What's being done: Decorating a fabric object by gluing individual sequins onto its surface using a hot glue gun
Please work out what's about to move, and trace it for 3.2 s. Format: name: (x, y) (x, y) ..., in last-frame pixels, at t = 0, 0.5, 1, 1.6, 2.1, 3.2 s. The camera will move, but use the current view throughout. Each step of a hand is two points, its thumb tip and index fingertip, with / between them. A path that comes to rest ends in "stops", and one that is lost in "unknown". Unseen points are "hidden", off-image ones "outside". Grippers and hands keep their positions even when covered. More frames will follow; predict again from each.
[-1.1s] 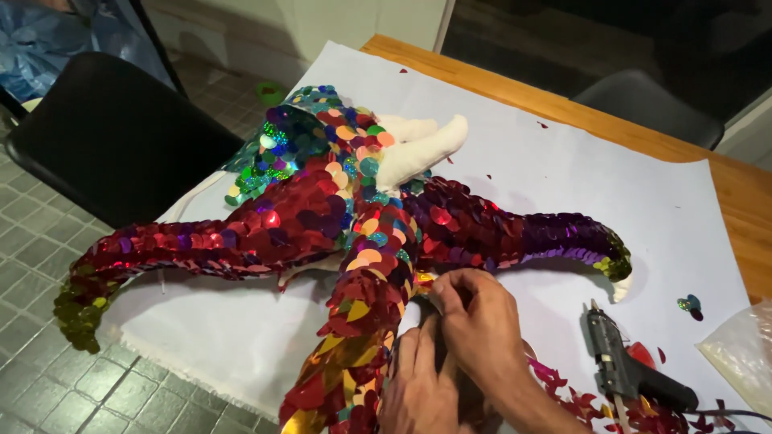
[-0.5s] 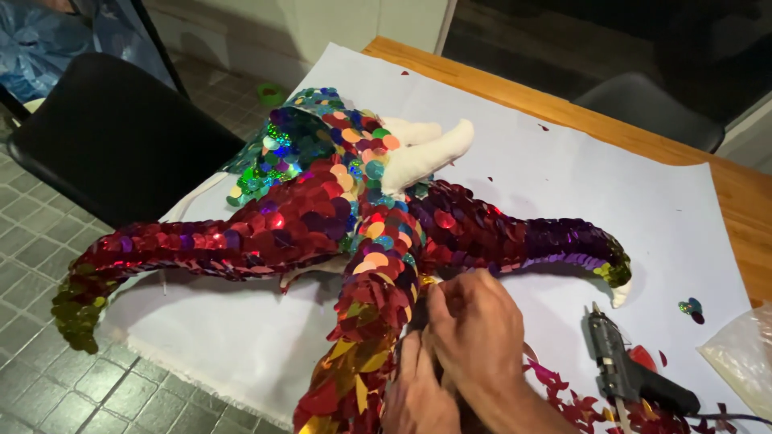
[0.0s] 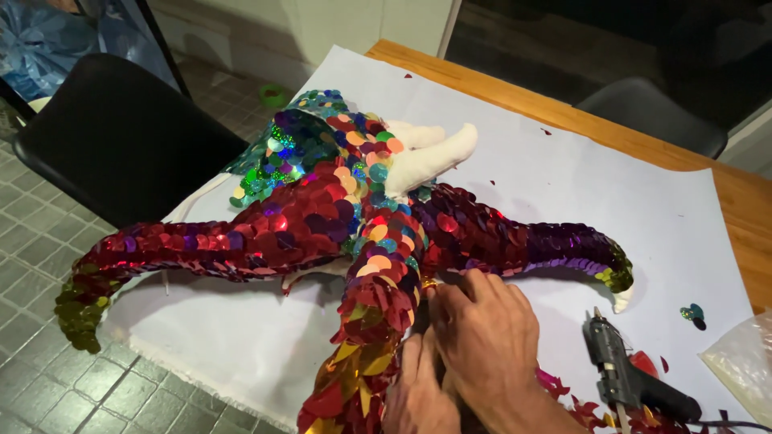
black hot glue gun: (619, 370) (619, 370) (631, 384) (682, 400) (675, 393) (652, 415)
left hand: (456, 352)/(435, 321) (476, 418)/(462, 336) (509, 402)/(511, 405) (572, 418)/(576, 419) (553, 402)/(554, 401) (537, 401)/(542, 406)
right hand: (431, 294)/(446, 296) (485, 309)/(511, 317) (653, 415)/(635, 352) (701, 424)/(653, 376) (652, 399)/(643, 405) (634, 417)/(614, 423)

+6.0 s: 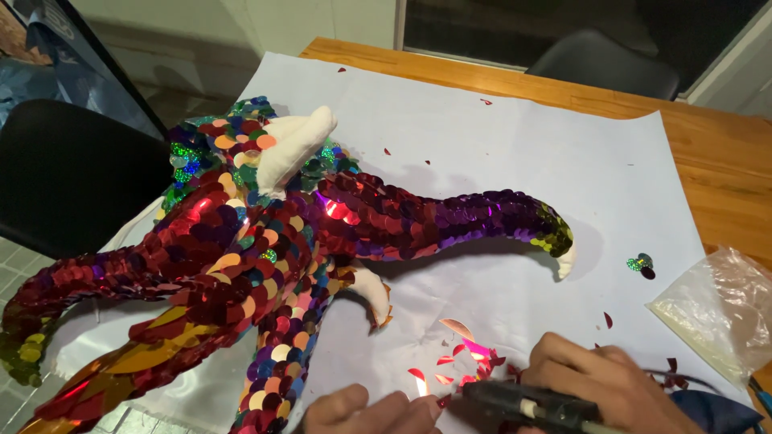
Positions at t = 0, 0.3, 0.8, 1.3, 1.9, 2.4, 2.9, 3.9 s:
black hot glue gun: (526, 406) (532, 339) (520, 319) stops
red cut sequin: hidden (429, 394) (414, 362) (411, 368) (377, 285) hidden hidden hidden
right hand: (521, 406)/(526, 397) (591, 368)/(545, 317) (462, 380)/(467, 364) (411, 374)/(414, 371) (390, 286)/(381, 294) (370, 263)/(394, 272) (364, 270)/(378, 274) (359, 267)/(361, 282)

